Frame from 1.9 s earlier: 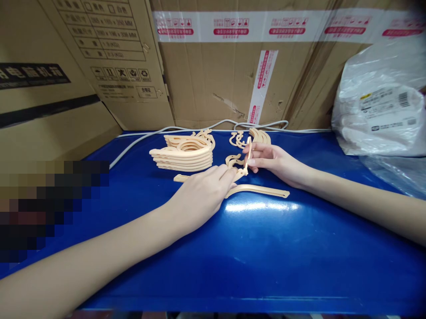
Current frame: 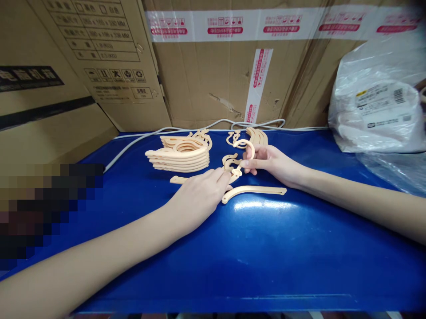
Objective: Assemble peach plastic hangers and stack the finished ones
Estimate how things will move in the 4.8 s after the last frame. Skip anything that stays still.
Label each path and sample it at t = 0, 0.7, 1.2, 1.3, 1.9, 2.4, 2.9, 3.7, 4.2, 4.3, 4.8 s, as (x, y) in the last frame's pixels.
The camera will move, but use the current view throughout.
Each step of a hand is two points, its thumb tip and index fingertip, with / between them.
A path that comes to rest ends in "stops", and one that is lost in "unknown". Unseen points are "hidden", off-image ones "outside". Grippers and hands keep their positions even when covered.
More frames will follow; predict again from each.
large peach hanger hook: (251, 152) (251, 148) (248, 151) (248, 152) (248, 154) (249, 155) (249, 155) (246, 156) (235, 159) stops
curved peach hanger arm: (205, 182) (206, 182) (207, 183) (207, 182) (206, 181) (203, 181) (203, 181) (200, 192) (208, 202) (208, 202) (204, 202)
curved peach hanger arm: (254, 190) (254, 190) (254, 190) (254, 190) (254, 190) (254, 190) (254, 190) (254, 190) (252, 187) (252, 187) (249, 174)
left hand: (226, 185)/(229, 179) (232, 182)/(228, 185) (231, 184)/(231, 184) (231, 186)/(232, 181) (230, 187)/(232, 180) (223, 185)/(228, 175) (221, 186)/(226, 182) (234, 183)/(231, 186) (233, 179)/(233, 190) (233, 179)/(233, 189) (232, 178)/(234, 185)
right hand: (241, 165)/(249, 162) (243, 162)/(248, 152) (243, 164)/(236, 144) (242, 165)/(237, 146) (242, 168)/(238, 151) (241, 168)/(238, 149) (242, 169)/(232, 149) (237, 177)/(227, 158) (245, 198)/(242, 195) (246, 197)/(244, 196) (241, 173)/(245, 178)

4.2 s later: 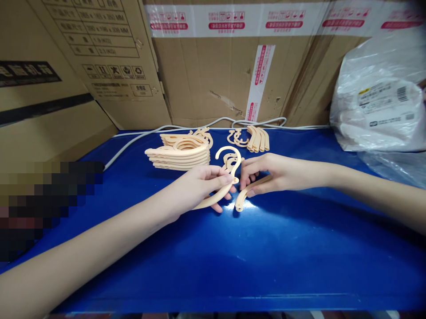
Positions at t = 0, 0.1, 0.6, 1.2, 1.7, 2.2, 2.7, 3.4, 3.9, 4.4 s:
curved peach hanger arm: (254, 186) (254, 185) (251, 173) (254, 178) (258, 177) (258, 177) (258, 179) stops
left hand: (235, 177)/(235, 189) (235, 177)/(235, 188) (234, 177)/(236, 184) (233, 174)/(234, 175) (240, 177)/(239, 178) (237, 177)/(237, 179) (237, 180)/(236, 181) (242, 182)/(234, 183) (245, 183)/(236, 182) (241, 183)/(235, 184)
right hand: (247, 197)/(244, 194) (248, 196)/(246, 194) (244, 171)/(247, 176) (241, 187)/(240, 182) (240, 188)/(241, 182) (239, 192)/(242, 183) (239, 194)/(244, 186) (240, 194)/(245, 187) stops

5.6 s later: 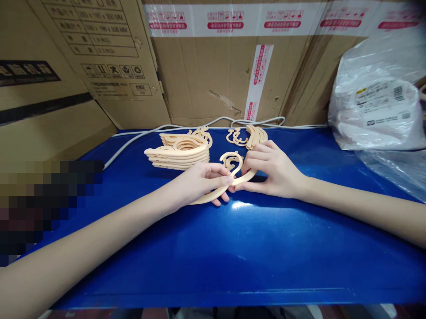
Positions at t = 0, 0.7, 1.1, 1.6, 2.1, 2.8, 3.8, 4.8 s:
large peach hanger hook: (240, 160) (241, 160) (238, 159) (239, 156) (243, 142) (248, 157) (253, 159) (254, 160)
curved peach hanger arm: (208, 197) (212, 197) (215, 196) (220, 195) (241, 183) (253, 178) (259, 176) (259, 180)
curved peach hanger arm: (252, 171) (257, 159) (244, 154) (239, 147) (249, 134) (245, 146) (246, 152) (245, 157)
small peach hanger clip: (228, 156) (228, 156) (228, 156) (228, 156) (228, 156) (228, 156) (225, 166) (229, 169)
small peach hanger clip: (230, 161) (230, 161) (230, 161) (230, 161) (230, 161) (230, 161) (230, 178) (228, 180)
left hand: (237, 182)/(235, 185) (240, 183)/(236, 184) (242, 184)/(236, 186) (242, 184)/(239, 188) (238, 191)/(243, 189) (240, 185)/(234, 193) (232, 185)/(222, 180) (233, 188)/(228, 177)
right hand: (235, 187)/(247, 178) (246, 184)/(243, 183) (244, 172)/(242, 170) (242, 166)/(240, 167) (257, 155)/(254, 154) (260, 156)/(253, 160) (260, 155)/(247, 158) (237, 175)/(246, 174)

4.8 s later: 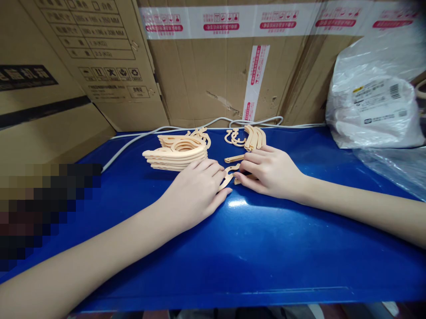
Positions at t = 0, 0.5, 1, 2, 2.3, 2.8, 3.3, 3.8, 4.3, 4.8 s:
large peach hanger hook: (252, 160) (252, 161) (259, 158) hidden hidden (279, 146) (278, 147) (271, 154) (260, 157) (261, 194)
curved peach hanger arm: (256, 180) hidden hidden (252, 182) (247, 180) (244, 178) (246, 178) (251, 182) (257, 186) (276, 215)
curved peach hanger arm: (242, 158) (248, 158) (258, 152) (254, 158) (255, 157) (299, 164) (303, 167) (301, 168) (288, 170) (277, 179)
small peach hanger clip: (226, 170) (225, 171) (225, 171) (227, 173) (231, 164) (226, 166) (226, 168) (227, 185) (226, 188) (233, 203)
small peach hanger clip: (226, 181) (224, 182) (224, 183) hidden hidden hidden hidden (170, 178) stops
left hand: (231, 189)/(226, 178) (228, 187)/(220, 182) (229, 187)/(220, 184) (214, 173)/(225, 169) (214, 167)/(232, 155) (220, 168)/(222, 170) (223, 166)/(214, 183) (233, 187)/(222, 186) (236, 190)/(219, 193) (241, 206)/(228, 208)
right hand: (235, 175)/(244, 175) (236, 188)/(236, 178) (236, 190)/(252, 188) (244, 192)/(244, 187) (241, 186)/(237, 184) (237, 184)/(229, 180) (237, 188)/(228, 182) (235, 194)/(237, 183) (260, 175)/(282, 172) (270, 192)/(279, 182)

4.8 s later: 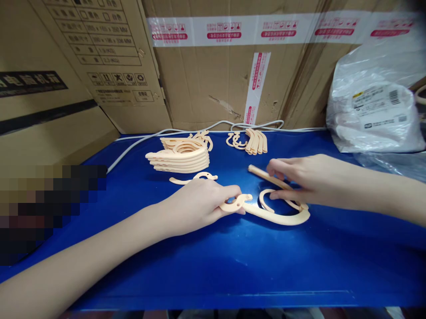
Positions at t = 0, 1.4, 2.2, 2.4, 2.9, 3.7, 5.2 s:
large peach hanger hook: (262, 197) (247, 168) (248, 160) (249, 160) (251, 158) (248, 162) (248, 163)
curved peach hanger arm: (276, 218) (245, 194) (248, 179) (248, 179) (247, 179) (244, 183) (244, 181)
curved peach hanger arm: (278, 182) (255, 161) (256, 153) (256, 152) (258, 148) (254, 154) (252, 157)
small peach hanger clip: (234, 206) (222, 182) (223, 171) (225, 174) (222, 177) (222, 182) (225, 182)
left hand: (242, 208)/(230, 210) (242, 182)/(223, 183) (229, 173)/(215, 186) (228, 174)/(216, 187) (232, 186)/(216, 189) (230, 189)/(216, 190) (228, 184)/(210, 185)
right hand: (271, 195)/(280, 185) (242, 200)/(240, 192) (241, 184)/(235, 179) (242, 184)/(236, 179) (244, 184)/(240, 178) (243, 188)/(240, 183) (239, 188)/(249, 189)

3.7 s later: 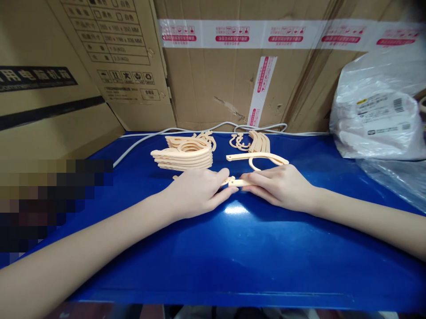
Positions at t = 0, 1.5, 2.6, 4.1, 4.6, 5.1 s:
right hand: (247, 188)/(243, 184) (242, 188)/(251, 190) stops

